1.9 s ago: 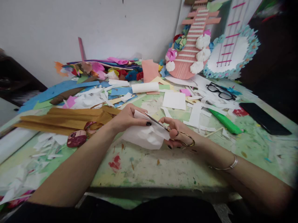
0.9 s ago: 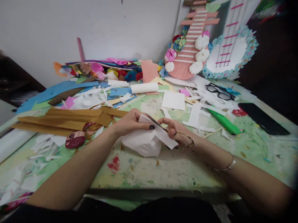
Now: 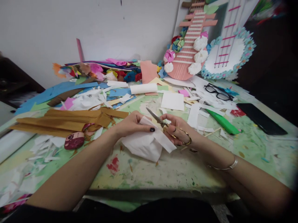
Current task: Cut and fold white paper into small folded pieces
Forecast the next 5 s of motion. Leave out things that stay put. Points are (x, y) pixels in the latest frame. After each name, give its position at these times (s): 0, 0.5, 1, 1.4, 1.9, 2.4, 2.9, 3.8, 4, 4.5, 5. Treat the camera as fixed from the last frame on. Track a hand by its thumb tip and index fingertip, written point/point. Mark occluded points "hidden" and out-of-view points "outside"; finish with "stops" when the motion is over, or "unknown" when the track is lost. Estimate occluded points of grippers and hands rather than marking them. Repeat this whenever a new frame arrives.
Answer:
gold-handled scissors: (168, 128) (193, 107) (210, 117) stops
white paper sheet: (142, 144) (147, 126) (150, 137) (151, 138) (150, 136) (155, 122) (158, 112) (162, 115) (160, 115) (159, 115) (156, 114)
narrow white paper strip: (163, 140) (171, 121) (171, 121) (171, 121) (172, 124) (173, 127) stops
left hand: (154, 130)/(151, 133) (147, 110)/(144, 116) (157, 118)/(153, 125) (156, 128)/(156, 123) (154, 127)/(157, 118) (149, 117)/(146, 113) (147, 109)/(142, 108) (146, 111)/(147, 107) (145, 111)/(146, 106) (145, 111)/(146, 106) (146, 111)/(148, 103)
right hand: (168, 126)/(160, 122) (198, 114)/(190, 109) (160, 132)/(158, 115) (176, 115)/(172, 117) (162, 128)/(157, 113) (166, 120)/(167, 112) (169, 114)/(173, 113) (178, 112)/(177, 111) (178, 113)/(176, 113) (179, 115)/(174, 115) (169, 117)/(172, 114)

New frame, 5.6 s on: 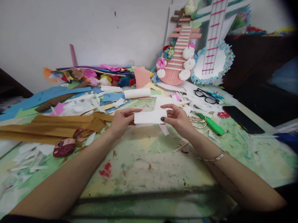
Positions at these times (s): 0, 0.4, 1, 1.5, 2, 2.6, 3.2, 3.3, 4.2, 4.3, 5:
left hand: (139, 115)/(141, 110) (140, 115)/(143, 109) (140, 115)/(143, 109) (141, 113)/(142, 109) (141, 114)/(142, 109) (140, 114)/(141, 108) (142, 114)/(142, 114) (141, 114)/(140, 115) (140, 112)/(137, 114) stops
right hand: (162, 119)/(162, 108) (162, 116)/(160, 111) (164, 112)/(162, 112) (169, 108)/(168, 115) (168, 110)/(170, 114) (167, 110)/(167, 114) (169, 108)/(169, 112) (169, 108)/(168, 109) (163, 116)/(163, 112) (163, 115)/(163, 113) (165, 111)/(167, 115)

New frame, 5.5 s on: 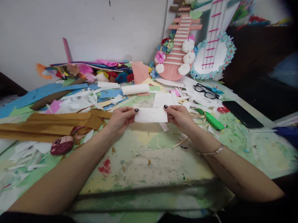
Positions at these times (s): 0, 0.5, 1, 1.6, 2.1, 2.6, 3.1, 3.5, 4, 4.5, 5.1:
white paper sheet: (151, 115) (150, 115) (150, 115) (146, 123) (144, 130) (143, 131) (147, 131) (145, 130) (146, 130) stops
left hand: (139, 110)/(135, 110) (138, 111)/(134, 111) (138, 111)/(134, 110) (136, 118)/(132, 114) (138, 123)/(134, 120) (136, 123)/(131, 123) (143, 132)/(144, 133) (138, 137)/(143, 135) (137, 136)/(143, 133) (138, 136)/(142, 135) (139, 137)/(144, 137)
right hand: (163, 107)/(166, 113) (161, 112)/(165, 112) (161, 113)/(165, 110) (156, 123)/(158, 118) (156, 134)/(156, 126) (159, 132)/(149, 132) (158, 133)/(151, 137) (158, 129)/(152, 130) (157, 125)/(151, 125) (155, 127)/(151, 128) (155, 126)/(152, 127)

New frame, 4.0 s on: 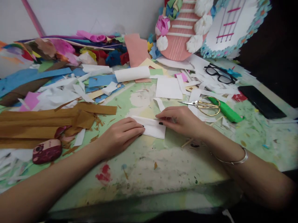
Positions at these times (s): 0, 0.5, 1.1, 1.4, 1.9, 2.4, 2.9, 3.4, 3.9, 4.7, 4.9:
left hand: (139, 135)/(146, 132) (140, 135)/(145, 133) (141, 136)/(147, 135) (143, 136)/(147, 134) (128, 134)/(136, 130) (131, 134)/(136, 133) (130, 134)/(134, 135) (131, 136)/(147, 133) (133, 136)/(149, 129) (130, 135)/(145, 124) (131, 135)/(151, 121)
right hand: (162, 121)/(155, 120) (160, 123)/(155, 124) (160, 122)/(156, 123) (157, 123)/(155, 121) (157, 125)/(154, 121) (157, 125)/(154, 121) (157, 125)/(154, 122) (157, 125)/(154, 121) (157, 124)/(153, 117) (165, 133)/(159, 133) (168, 134)/(161, 133)

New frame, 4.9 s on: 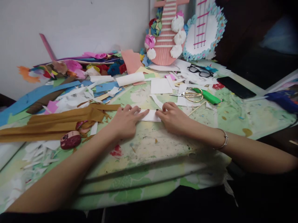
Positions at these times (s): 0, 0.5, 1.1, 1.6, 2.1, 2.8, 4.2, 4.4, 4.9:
white paper square: (161, 85) (161, 85) (161, 85) (158, 84) (154, 87) (156, 88) (148, 89) (144, 106) (147, 105)
left hand: (135, 123)/(149, 111) (132, 121)/(138, 112) (155, 138)/(159, 117) (136, 110)/(142, 106) (131, 105)/(134, 100) (135, 102)/(139, 100) (137, 102)/(133, 87) (135, 105)/(141, 103) (140, 111)/(142, 113)
right hand: (164, 118)/(159, 119) (164, 119)/(160, 119) (159, 93)/(157, 91) (161, 87)/(158, 88) (159, 87)/(155, 86) (159, 93)/(155, 94) (155, 91)/(154, 93) (156, 101)/(156, 105) (160, 108)/(159, 111)

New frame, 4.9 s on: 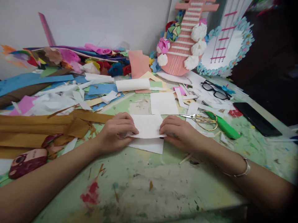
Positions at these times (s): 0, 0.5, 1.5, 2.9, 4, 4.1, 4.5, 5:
white paper square: (147, 126) (146, 121) (147, 120) stops
left hand: (136, 134)/(138, 137) (135, 123)/(131, 125) (136, 119)/(132, 115) (134, 121)/(138, 118) stops
right hand: (163, 136)/(162, 138) (161, 124)/(161, 124) (161, 122)/(161, 122) (162, 123)/(156, 122) stops

